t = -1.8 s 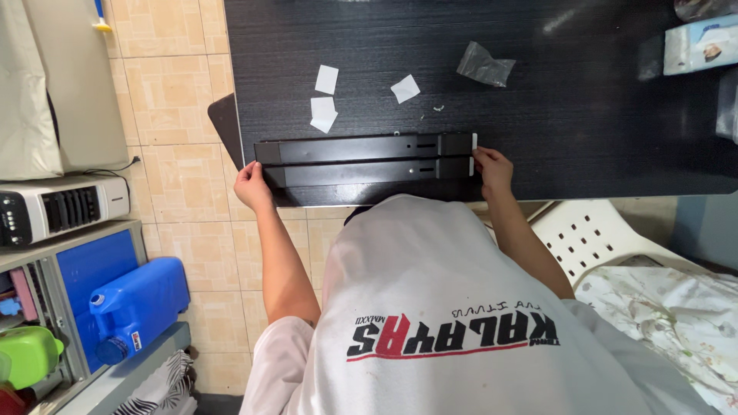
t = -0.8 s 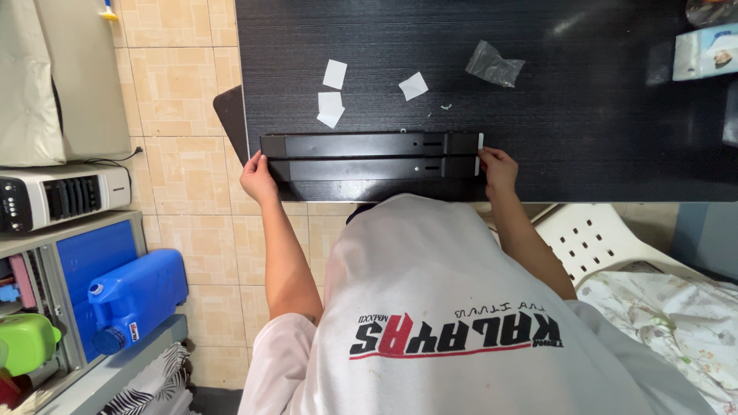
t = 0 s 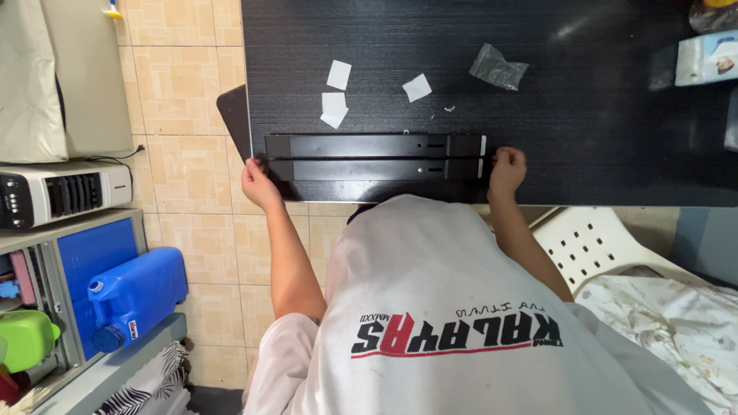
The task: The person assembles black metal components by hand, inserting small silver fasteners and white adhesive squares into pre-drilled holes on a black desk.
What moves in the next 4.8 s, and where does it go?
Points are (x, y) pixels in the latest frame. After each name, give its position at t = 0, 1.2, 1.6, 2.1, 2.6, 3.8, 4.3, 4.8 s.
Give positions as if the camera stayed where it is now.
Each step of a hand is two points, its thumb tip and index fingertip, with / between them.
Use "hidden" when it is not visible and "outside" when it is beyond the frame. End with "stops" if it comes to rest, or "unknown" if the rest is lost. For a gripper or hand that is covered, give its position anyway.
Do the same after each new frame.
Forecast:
small silver screw: (432, 115) (432, 115) (432, 115) (432, 115) (442, 107) (439, 129) hidden hidden
left hand: (249, 160)/(258, 158) (271, 150)/(269, 146) (298, 147)/(277, 140) (424, 169)/(418, 137) (421, 168)/(413, 142) (420, 172)/(411, 146) (419, 173)/(410, 148) (414, 156)/(417, 138)
right hand: (499, 150)/(496, 149) (489, 151)/(488, 149) (484, 129)/(491, 126) (469, 107)/(469, 98) (445, 112)/(444, 102) (437, 131)/(439, 127) (427, 146)/(433, 133) (426, 144)/(430, 132)

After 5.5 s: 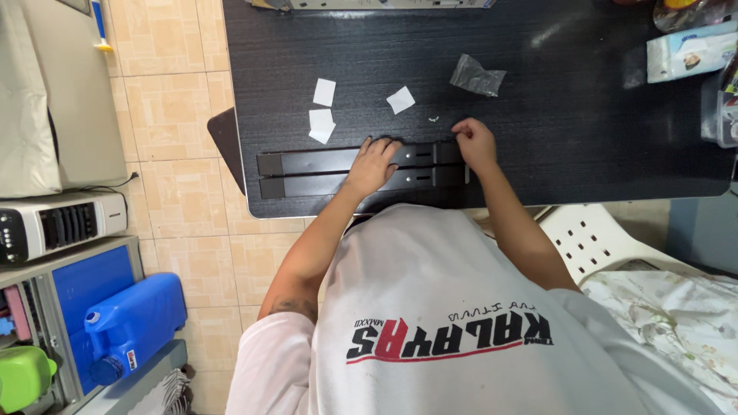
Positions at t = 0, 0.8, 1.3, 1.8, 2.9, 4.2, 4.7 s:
black roller bar: (360, 158) (369, 157) (369, 155) (366, 156) (375, 154) (379, 156) (384, 154)
left hand: (395, 166)/(399, 145) (387, 151)/(384, 139) (391, 163)/(395, 149) (397, 167)/(410, 155) (398, 157)/(416, 138) (405, 168)/(409, 161) (402, 167)/(405, 156)
right hand: (458, 135)/(453, 130) (398, 140)/(401, 133) (404, 131)/(404, 125) (439, 126)/(440, 121) (438, 147)/(436, 134) (464, 130)/(466, 130) (503, 143)/(501, 142)

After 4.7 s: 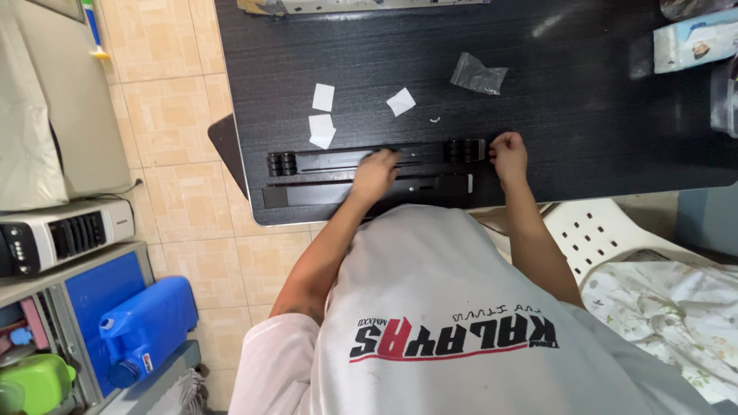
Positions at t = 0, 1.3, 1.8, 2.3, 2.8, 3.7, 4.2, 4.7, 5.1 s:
silver wing nut: (435, 120) (435, 120) (435, 120) (435, 120) (435, 120) (431, 117) (422, 133) (413, 161) (424, 155)
left hand: (394, 170)/(397, 159) (267, 181)/(265, 174) (270, 181)/(257, 171) (308, 174)/(305, 168) (397, 163)/(399, 157) (410, 170)/(408, 153) (387, 160)/(389, 158) (409, 160)/(412, 159) (399, 150)/(404, 144)
right hand: (497, 143)/(495, 141) (484, 170)/(483, 166) (489, 167)/(488, 164) (460, 152)/(461, 149) (415, 153)/(416, 150) (434, 120)/(434, 110) (426, 136)/(426, 131) (419, 162)/(418, 159) (431, 154)/(432, 154)

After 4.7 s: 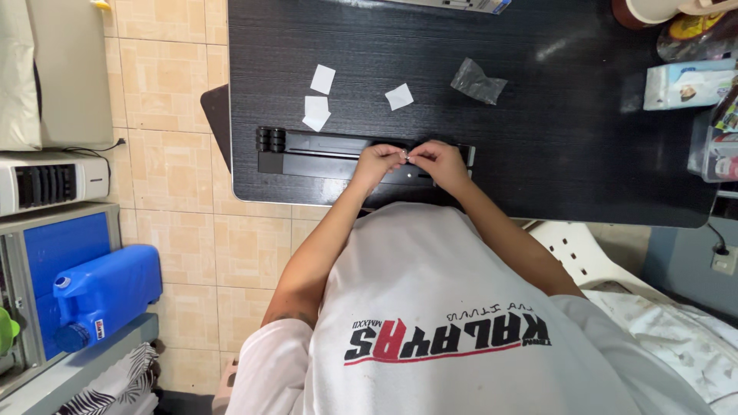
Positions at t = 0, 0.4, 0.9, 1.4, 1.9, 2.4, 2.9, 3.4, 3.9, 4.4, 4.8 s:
black roller bar: (364, 171) (364, 171) (364, 171) (359, 167) (355, 178) (363, 94) (364, 84) stops
silver wing nut: (406, 156) (418, 150) (438, 166) hidden hidden hidden hidden hidden (395, 164) (399, 167) (403, 171)
left hand: (401, 155)/(404, 154) (393, 143)/(398, 138) (393, 143)/(402, 135) (316, 181)/(297, 138) (294, 187)/(289, 157) (297, 97)/(298, 69) (391, 148)/(394, 132) (388, 141)/(392, 133) (389, 145)/(395, 139) (388, 150)/(395, 137) (390, 152)/(395, 140)
right hand: (411, 158)/(411, 155) (424, 152)/(425, 152) (439, 169)/(445, 167) (418, 190)/(421, 165) (416, 196)/(415, 172) (425, 119)/(427, 90) (410, 171)/(414, 172) (403, 165)/(399, 175) (399, 161)/(395, 164) (403, 161)/(403, 162) (412, 154)/(419, 157)

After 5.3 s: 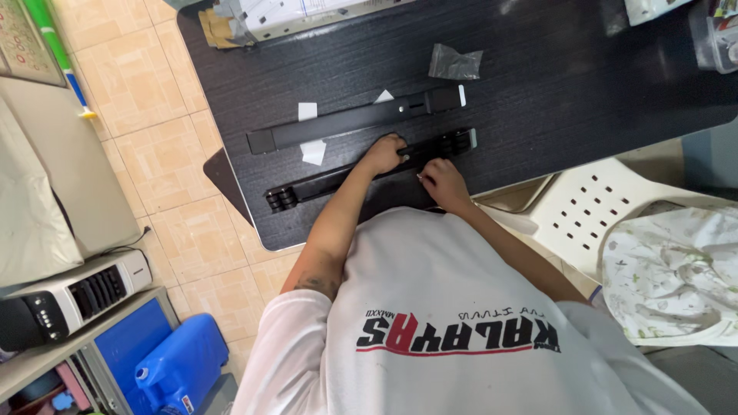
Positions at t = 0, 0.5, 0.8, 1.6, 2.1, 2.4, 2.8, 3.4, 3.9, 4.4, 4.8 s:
black roller bar: (372, 169) (370, 165) (366, 166) (369, 175) (380, 145) (380, 154) stops
silver wing nut: (420, 176) (404, 155) hidden hidden hidden hidden hidden hidden hidden hidden (420, 143)
left hand: (405, 160)/(404, 149) (405, 155)/(401, 142) (400, 156)/(400, 145) (409, 161)/(412, 152) (421, 132)/(422, 118) (419, 138)/(421, 126) (418, 142)/(416, 132) stops
right hand: (422, 178)/(424, 175) (407, 158)/(407, 155) (405, 160)/(405, 158) (406, 169)/(408, 166) (418, 132)/(425, 129) (418, 138)/(423, 139) (423, 148)/(418, 138) (427, 153)/(418, 141) (435, 152)/(426, 144) (432, 152)/(426, 148) (434, 151)/(427, 152)

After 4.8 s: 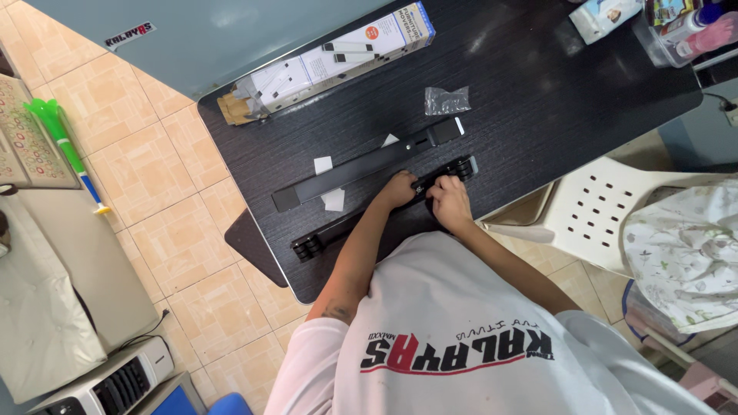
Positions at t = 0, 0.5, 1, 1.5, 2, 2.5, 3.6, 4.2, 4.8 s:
black roller bar: (386, 206) (384, 203) (389, 205) (381, 200) (379, 194) (380, 192) (381, 185) stops
left hand: (414, 189)/(418, 178) (412, 189)/(416, 177) (418, 193)/(418, 182) (406, 186)/(410, 179) (403, 187)/(405, 176) (373, 194)/(354, 171) (298, 229)/(284, 230) (300, 228)/(286, 228) (361, 220)/(358, 208)
right hand: (435, 194)/(429, 196) (456, 188)/(452, 173) (476, 164)/(473, 154) (472, 164)/(471, 157) (468, 153)/(468, 148) (469, 144)/(469, 139) (474, 145)/(470, 144) stops

